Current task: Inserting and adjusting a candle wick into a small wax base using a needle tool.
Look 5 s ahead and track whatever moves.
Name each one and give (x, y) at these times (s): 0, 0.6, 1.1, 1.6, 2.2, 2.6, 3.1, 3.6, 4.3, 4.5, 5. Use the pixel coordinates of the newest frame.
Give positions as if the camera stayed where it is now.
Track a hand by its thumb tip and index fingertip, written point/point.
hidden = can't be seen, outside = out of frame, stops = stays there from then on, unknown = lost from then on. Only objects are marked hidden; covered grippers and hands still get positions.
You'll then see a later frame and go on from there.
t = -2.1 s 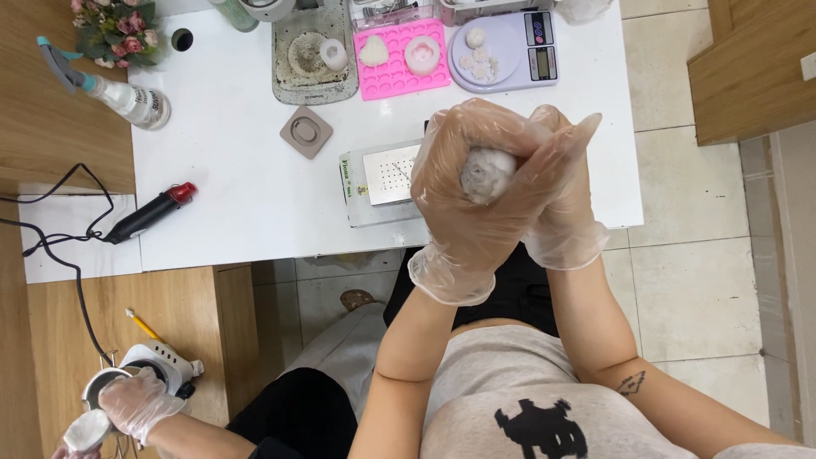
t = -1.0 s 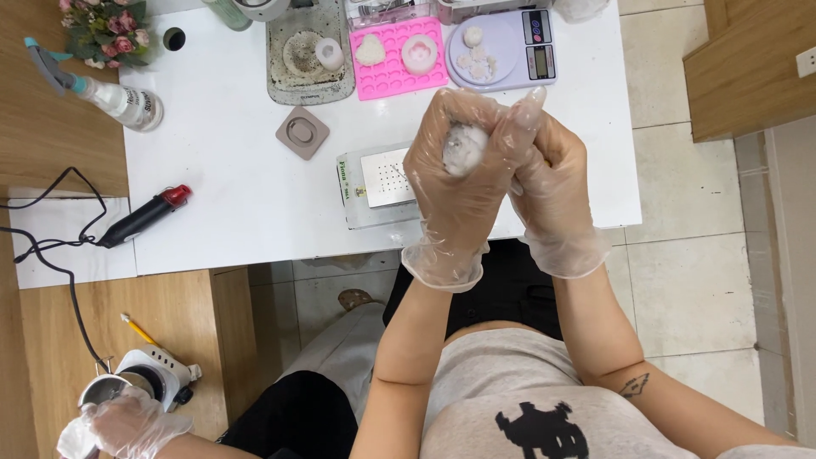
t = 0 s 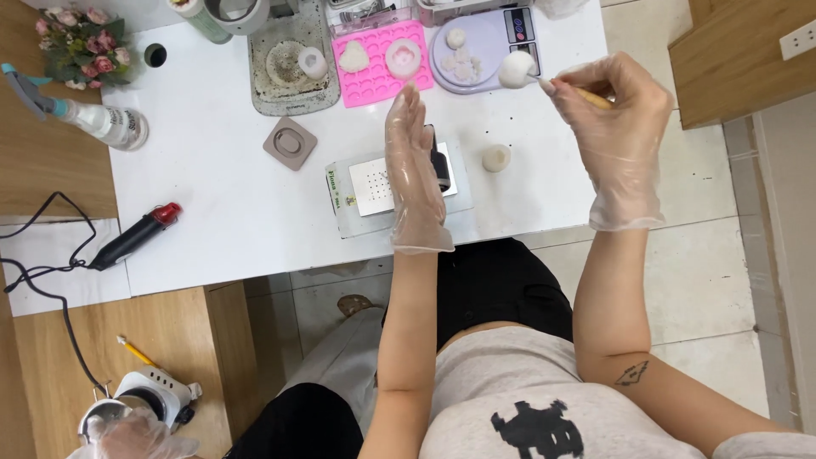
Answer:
small white wax candle: (516, 70) (499, 96) (491, 118) (490, 124) (469, 103) (386, 139) (367, 167) (393, 181) (414, 176) (413, 174) (405, 181)
wooden-handled needle tool: (576, 92) (559, 112) (570, 126) (566, 128) (520, 115) (448, 160) (422, 185) (449, 194) (446, 192) (438, 189) (416, 193)
left hand: (396, 108)/(409, 86) (426, 101)/(458, 101) (468, 103)/(463, 117) (458, 108)/(446, 120) (355, 111)/(374, 66) (355, 114)/(371, 78) (328, 125)/(363, 159) (366, 129)/(389, 168) (394, 127)/(416, 161) (396, 125)/(418, 155) (389, 145)/(399, 164)
right hand: (551, 84)/(569, 89) (546, 95)/(562, 100) (544, 112)/(563, 116) (540, 117)/(557, 119) (529, 102)/(534, 105) (432, 169)/(436, 153) (417, 192)/(425, 176) (429, 197)/(442, 186) (441, 190)/(443, 191) (440, 187)/(437, 193) (438, 187)/(436, 198)

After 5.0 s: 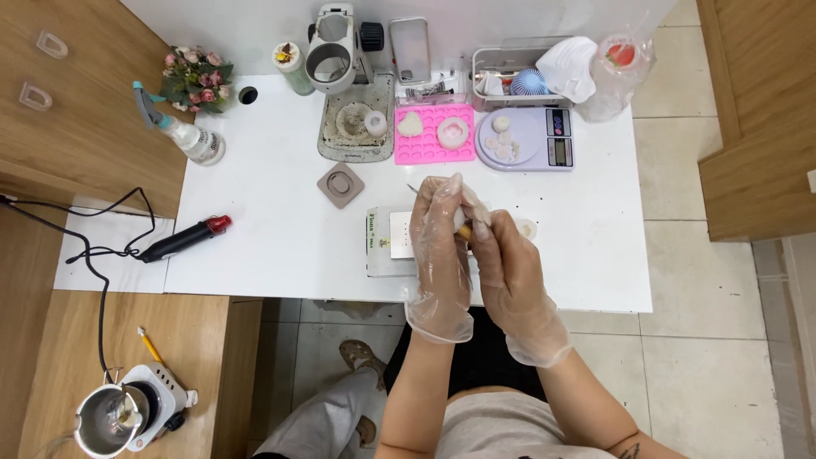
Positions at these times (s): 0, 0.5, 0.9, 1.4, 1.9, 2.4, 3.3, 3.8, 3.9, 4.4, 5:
small white wax candle: (458, 217) (563, 151) (570, 143) (553, 165) (495, 221) (460, 203) (386, 184) (456, 210) (462, 209) (476, 211) (487, 209)
wooden-handled needle tool: (463, 231) (571, 179) (580, 173) (562, 199) (529, 218) (496, 237) (547, 231) (606, 215) (602, 228) (568, 252) (566, 241)
left hand: (451, 185)/(455, 202) (520, 291)/(416, 202) unknown
right hand: (484, 228)/(479, 238) (598, 167)/(563, 190) (612, 159)/(572, 184) (598, 175)/(559, 170) (535, 227)/(489, 196) (483, 240)/(498, 236) (556, 241)/(545, 254) (617, 218)/(599, 234) (610, 232)/(599, 238) (565, 256)/(574, 221) (572, 245)/(573, 216)

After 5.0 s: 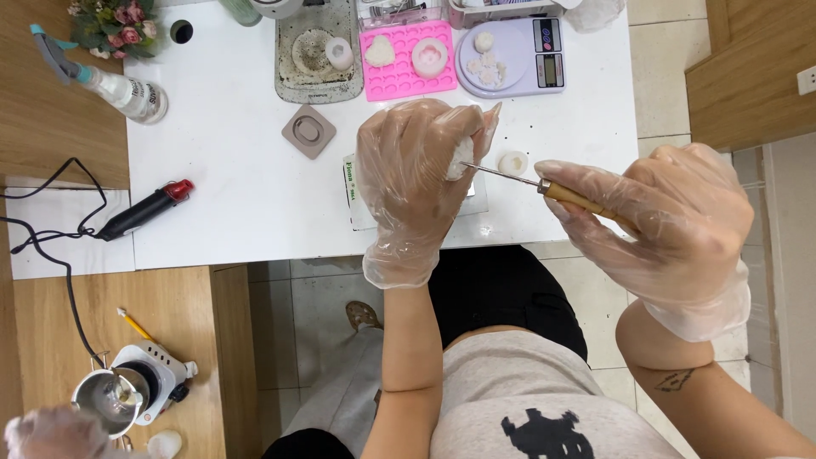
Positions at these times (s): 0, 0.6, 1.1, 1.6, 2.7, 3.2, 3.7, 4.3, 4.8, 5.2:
small white wax candle: (459, 158) (441, 151) (443, 128) (409, 141) (330, 148) (321, 174) (309, 205) (320, 212) (383, 199) (431, 204)
wooden-handled needle tool: (551, 189) (593, 185) (537, 144) (507, 165) (480, 129) (491, 138) stops
thin white candle wick: hidden hidden hidden hidden hidden hidden hidden hidden (374, 166) (440, 151)
left hand: (484, 138)/(470, 114) (504, 121)/(469, 107) (480, 122)/(438, 63) (437, 124)/(415, 100) (341, 130)/(343, 136) (330, 153)/(335, 159) (319, 188)/(320, 189) (327, 193)/(331, 192) (365, 182)/(392, 174) (424, 170)/(452, 176)
right hand: (559, 194)/(561, 161) (578, 200)/(592, 163) (551, 143)/(538, 145) (513, 169)/(511, 159) (480, 127)/(479, 119) (491, 115)/(493, 107) (422, 159)/(412, 157) (395, 166)/(398, 167) (386, 134)/(382, 136) (456, 132)/(455, 135)

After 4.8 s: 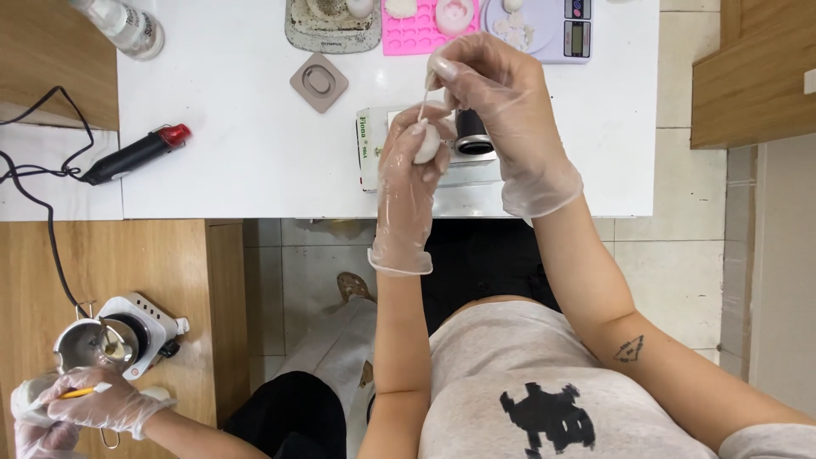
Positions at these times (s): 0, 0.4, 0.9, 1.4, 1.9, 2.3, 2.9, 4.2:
small white wax candle: (426, 143) (482, 149) (510, 126) (545, 97) (541, 102) (549, 101) (544, 97) (563, 99)
thin white candle wick: (425, 102) (500, 90) (548, 99) (619, 97) (616, 100) (602, 100) (583, 100) (605, 112)
left hand: (410, 121)/(437, 117) (480, 110)/(507, 121) (547, 108)/(557, 119) (514, 61)/(582, 91) (505, 54)/(570, 72) (514, 56)/(587, 74) (514, 51)/(577, 71) (542, 55)/(591, 73)
right hand: (443, 67)/(438, 69) (521, 69)/(520, 73) (563, 96)/(574, 86) (601, 96)/(625, 84) (591, 101)/(630, 86) (579, 104)/(611, 97) (577, 115)/(610, 84) (586, 110)/(619, 89)

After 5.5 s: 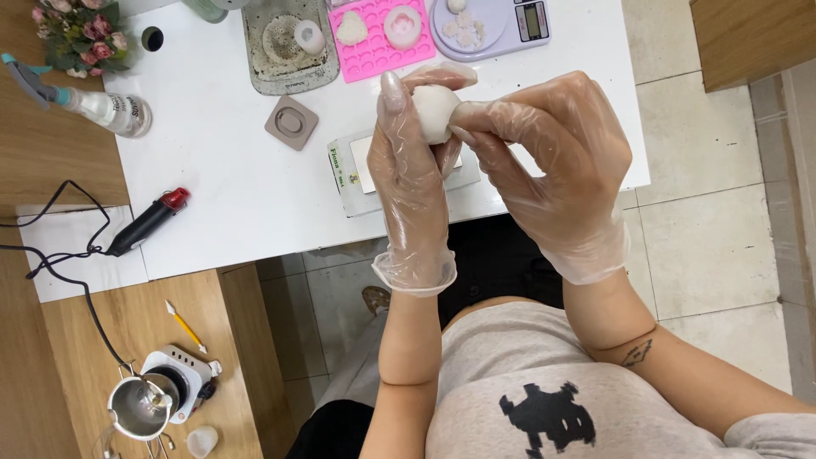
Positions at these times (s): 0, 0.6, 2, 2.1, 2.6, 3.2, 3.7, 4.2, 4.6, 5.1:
small white wax candle: (435, 113) (436, 115) (343, 125) (347, 121) (375, 121) (400, 135) stops
wooden-handled needle tool: hidden hidden (477, 68) (486, 45) (567, 59) (517, 191) (500, 188) (495, 193) (492, 195) (486, 193)
thin white candle wick: hidden hidden (376, 143) (374, 139) (406, 147) (431, 167) stops
left hand: (384, 92)/(455, 89) (384, 91)/(459, 92) (316, 108)/(342, 90) (317, 103)/(345, 87) (337, 100)/(371, 86) (360, 112)/(400, 108) stops
right hand: (458, 128)/(480, 118) (454, 126)/(474, 111) (488, 89)/(492, 79) (496, 70)/(492, 54) (582, 73)/(578, 73) (553, 252)/(537, 193) (525, 251)/(521, 196) (507, 250)/(504, 208) (500, 250)/(500, 211) (490, 245)/(491, 213)

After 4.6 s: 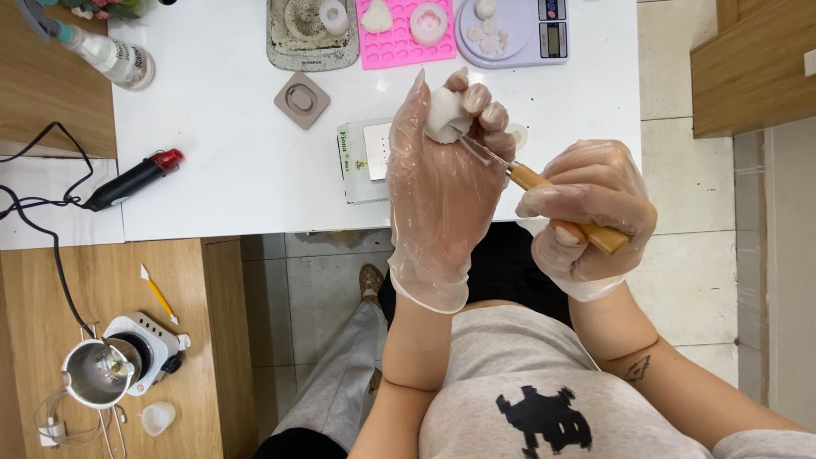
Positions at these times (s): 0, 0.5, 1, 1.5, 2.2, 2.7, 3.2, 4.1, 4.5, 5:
small white wax candle: (447, 115) (445, 116) (443, 116) (441, 120) (442, 119) (428, 138) (547, 220) (563, 210) (495, 156) (435, 109)
wooden-handled needle tool: (535, 185) (525, 184) (511, 186) (508, 184) (479, 202) (506, 181) hidden hidden (501, 180) (480, 156)
left hand: (416, 86)/(454, 90) (415, 87)/(456, 89) (413, 88)/(450, 92) (413, 94)/(447, 98) (416, 87)/(460, 68) (402, 91)/(432, 114) (624, 179)/(592, 199) (643, 187)/(605, 198) (467, 80)/(488, 117) (415, 63)/(435, 99)
right hand: (542, 237)/(534, 205) (528, 233)/(521, 206) (498, 219)/(501, 202) (502, 227)/(499, 201) (459, 223)/(466, 226) (517, 192)/(528, 162) (496, 211)/(501, 172) (504, 251)/(544, 181) (498, 187)/(490, 187) (475, 165)/(503, 185)

